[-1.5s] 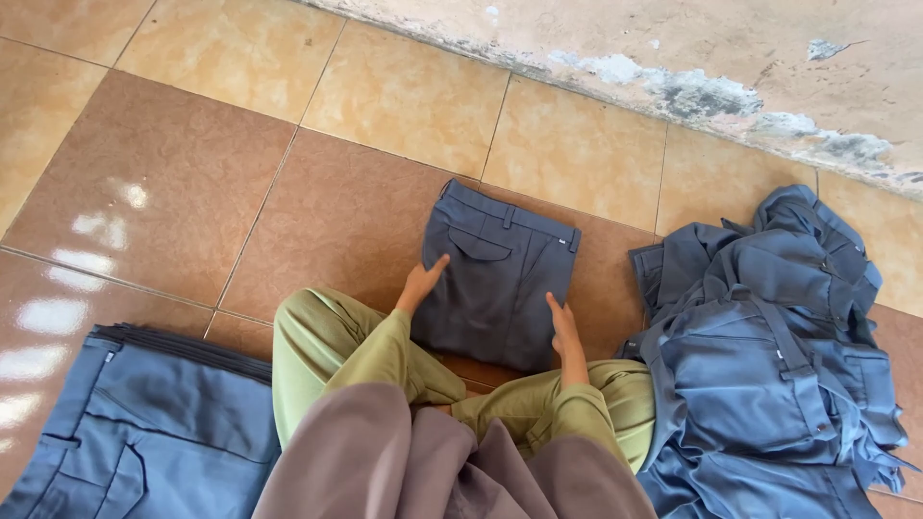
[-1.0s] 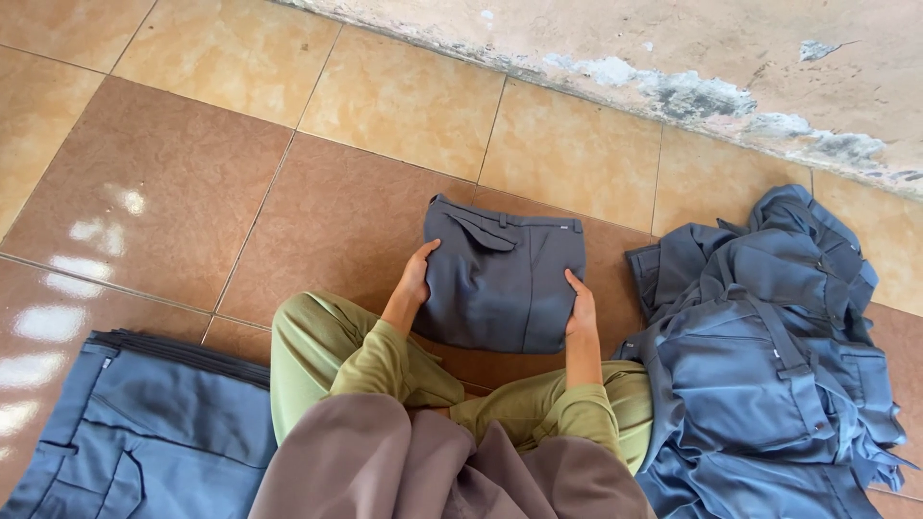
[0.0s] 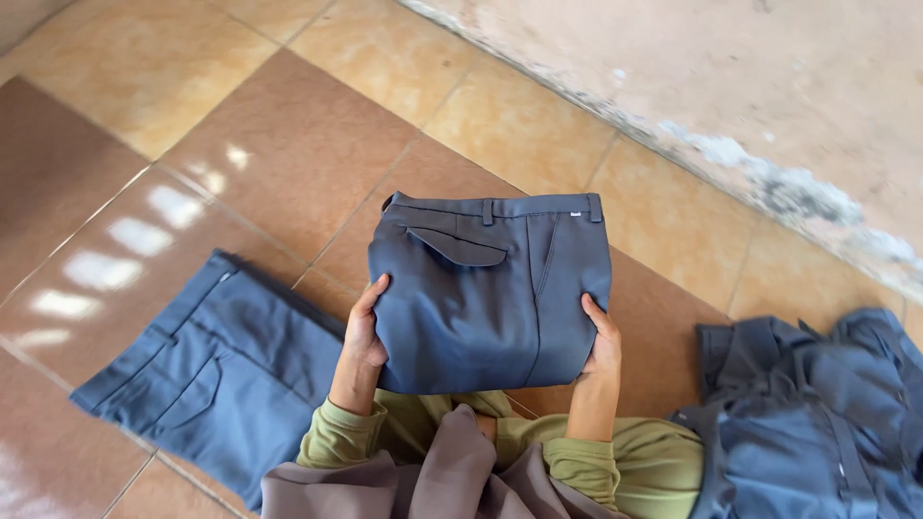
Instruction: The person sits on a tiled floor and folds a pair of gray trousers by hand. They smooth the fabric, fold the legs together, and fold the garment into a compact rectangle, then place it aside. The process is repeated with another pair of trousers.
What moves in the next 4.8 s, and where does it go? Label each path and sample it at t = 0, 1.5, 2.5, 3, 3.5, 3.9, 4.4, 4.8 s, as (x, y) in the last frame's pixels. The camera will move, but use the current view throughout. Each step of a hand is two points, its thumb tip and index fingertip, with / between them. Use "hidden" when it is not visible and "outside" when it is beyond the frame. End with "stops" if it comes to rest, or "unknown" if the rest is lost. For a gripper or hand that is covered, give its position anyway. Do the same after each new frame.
blue-gray trousers: (490, 294) (226, 372) (238, 374) (247, 373) (239, 375) (203, 385) stops
left hand: (387, 277)/(403, 274) (180, 437)/(168, 450) (156, 417)/(172, 419) (166, 419)/(177, 425) (152, 437)/(148, 437) (148, 427)/(94, 445) (242, 371)/(201, 367) (248, 365)/(214, 363)
right hand: (583, 295)/(582, 287) (318, 338)/(320, 301) (305, 314)/(315, 300) (312, 312)/(321, 301) (296, 298)/(298, 293) (239, 330)/(248, 288) (234, 380)/(226, 337) (244, 372)/(231, 335)

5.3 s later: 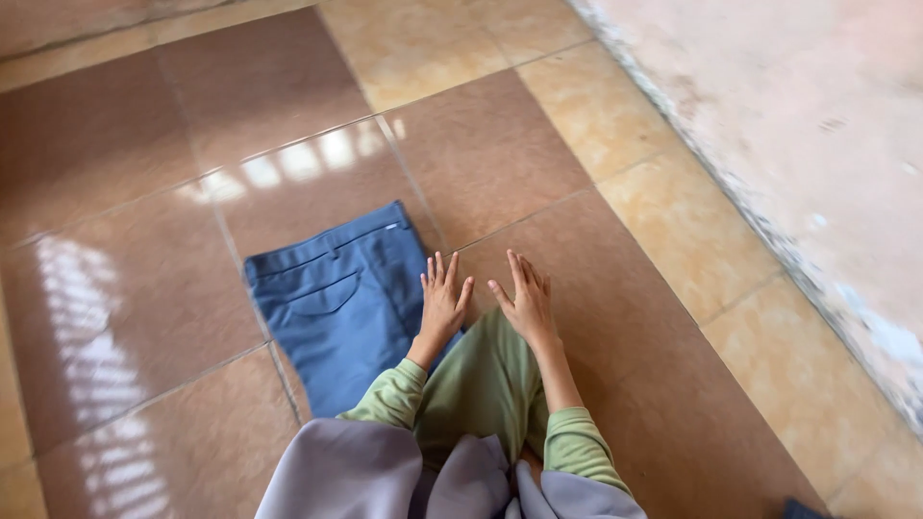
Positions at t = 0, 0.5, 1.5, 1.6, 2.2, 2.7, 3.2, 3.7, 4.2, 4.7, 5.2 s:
blue-gray trousers: hidden outside outside outside outside outside (830, 502) (698, 395) (691, 397) (688, 406) (696, 410)
left hand: (473, 281)/(457, 254) (608, 315)/(605, 283) outside outside outside (773, 471)/(770, 452) (702, 418)/(723, 413) (622, 348)/(605, 317) (609, 361)/(594, 290) (644, 366)/(642, 327) (612, 382)/(607, 363)
right hand: (491, 283)/(509, 250) (664, 348)/(700, 329) outside outside outside outside outside (696, 443)/(712, 434) (654, 479)/(682, 462) (721, 472)/(735, 469) (676, 357)/(722, 351)

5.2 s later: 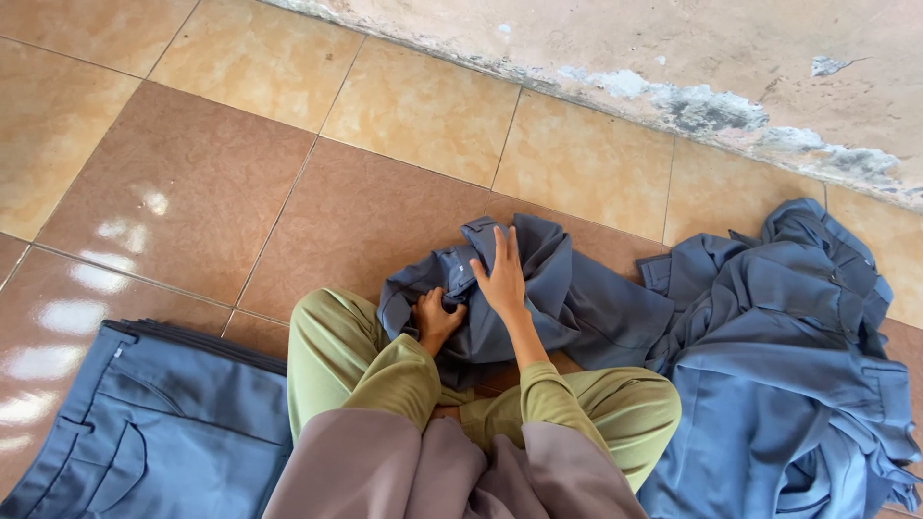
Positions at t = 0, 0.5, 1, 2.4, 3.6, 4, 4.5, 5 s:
blue-gray trousers: (508, 296) (512, 310) (515, 316) (508, 301) (459, 255) (463, 245) (513, 243) (532, 239)
left hand: (463, 308)/(447, 297) (450, 299)/(444, 300) (441, 279)/(441, 306) (477, 260)/(470, 287) (380, 180)/(396, 160) (415, 190)/(425, 154) (369, 193)/(398, 199) (342, 216)/(344, 225)
right hand: (472, 260)/(497, 227) (523, 308)/(529, 299) (515, 305)/(526, 317) (472, 284)/(478, 250) (482, 325)/(489, 308) (426, 332)/(440, 323) (670, 266)/(663, 255) (577, 319)/(581, 314)

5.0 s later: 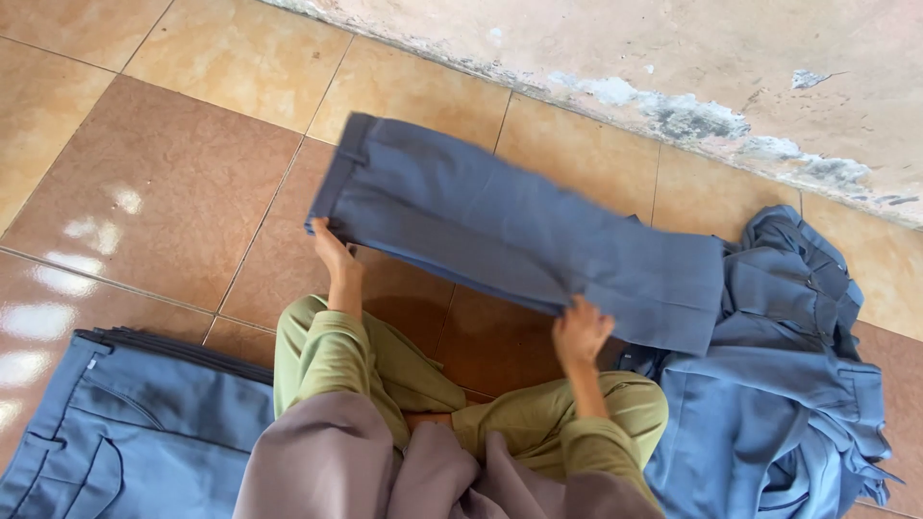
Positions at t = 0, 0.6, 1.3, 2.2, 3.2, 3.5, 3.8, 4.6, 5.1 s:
blue-gray trousers: (519, 238) (516, 251) (511, 251) (443, 248) (446, 251) (453, 259) (513, 242) (453, 232) (449, 232)
left hand: (327, 213)/(329, 223) (485, 319)/(494, 300) (449, 298)/(447, 289) (416, 217)/(413, 221) (343, 170)/(319, 180) (338, 174)/(340, 171) (386, 159)/(364, 156) (375, 262)/(356, 238) (430, 280)/(437, 251)
right hand: (562, 317)/(566, 312) (539, 319)/(540, 312) (536, 313)/(537, 310) (522, 322)/(536, 324) (617, 320)/(630, 317) (617, 317)/(616, 314) (721, 261)/(718, 244) (569, 316)/(568, 307) (553, 317)/(552, 308)

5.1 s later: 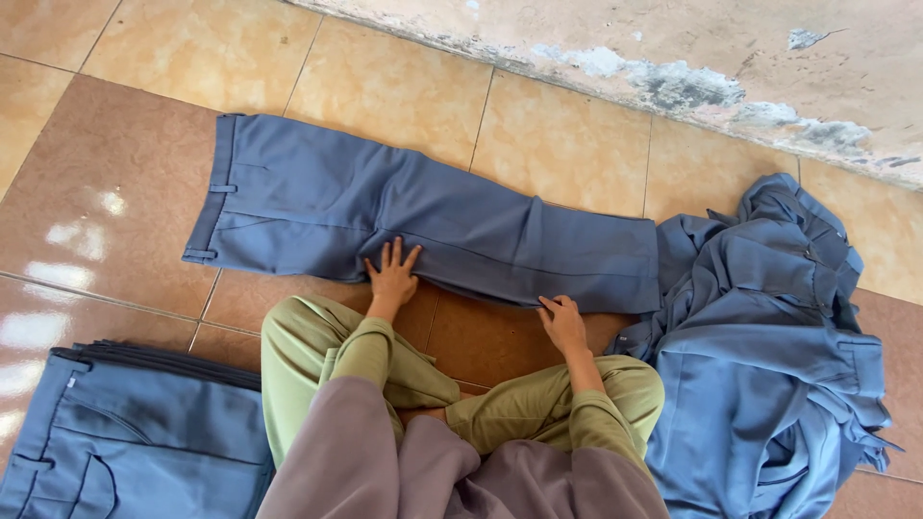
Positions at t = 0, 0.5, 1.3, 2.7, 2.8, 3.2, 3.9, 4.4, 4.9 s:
blue-gray trousers: (430, 226) (369, 215) (372, 217) (407, 231) (419, 236) (399, 232) (376, 227) (355, 224) (352, 224)
left hand: (413, 277)/(419, 246) (327, 258)/(316, 236) (375, 285)/(384, 248) (435, 306)/(445, 280) (448, 312)/(458, 285) (453, 322)/(465, 291) (487, 294)/(476, 289) (397, 250)/(396, 239) (379, 274)/(354, 251)
right hand: (541, 309)/(540, 299) (547, 311)/(561, 297) (584, 295)/(590, 297) (668, 294)/(661, 286) (684, 296)/(676, 275) (579, 282)/(587, 262) (477, 314)/(474, 305) (529, 292)/(540, 288) (499, 307)/(512, 290)

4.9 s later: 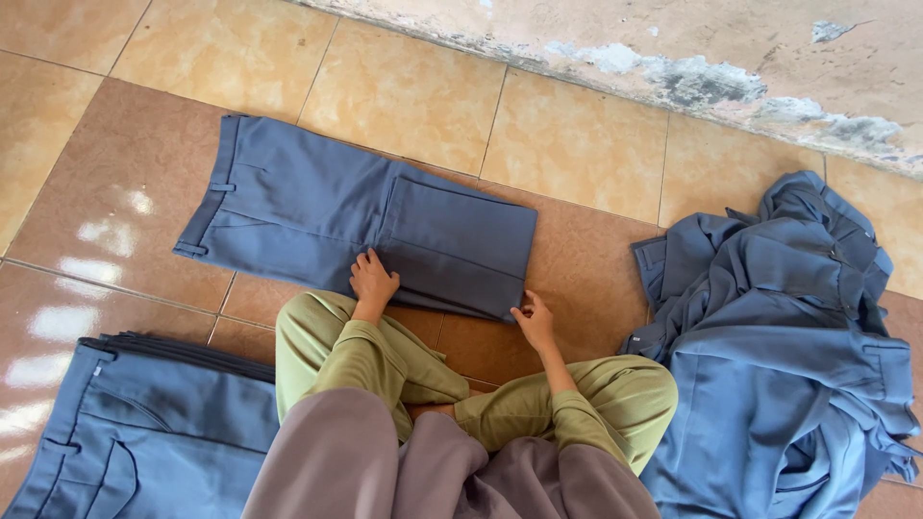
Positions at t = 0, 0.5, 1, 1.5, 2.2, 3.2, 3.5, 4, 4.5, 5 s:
blue-gray trousers: (368, 223) (385, 227) (517, 263) (484, 257) (473, 254) (442, 249) (442, 248) (458, 257) (461, 253) (478, 252)
left hand: (393, 273)/(370, 250) (421, 282)/(393, 255) (421, 275)/(400, 249) (429, 292)/(408, 253) (490, 293)/(489, 288) (361, 259)/(345, 245) (448, 300)/(422, 251) (434, 321)/(461, 284) (431, 318)/(442, 275) (430, 290)/(451, 266)
right hand: (513, 308)/(527, 290) (544, 300)/(545, 287) (701, 316)/(698, 286) (551, 297)/(559, 277) (500, 311)/(496, 297) (516, 299)/(527, 290) (502, 309)/(527, 287) (501, 350)/(497, 346) (530, 310)/(515, 278) (516, 326)/(511, 307)

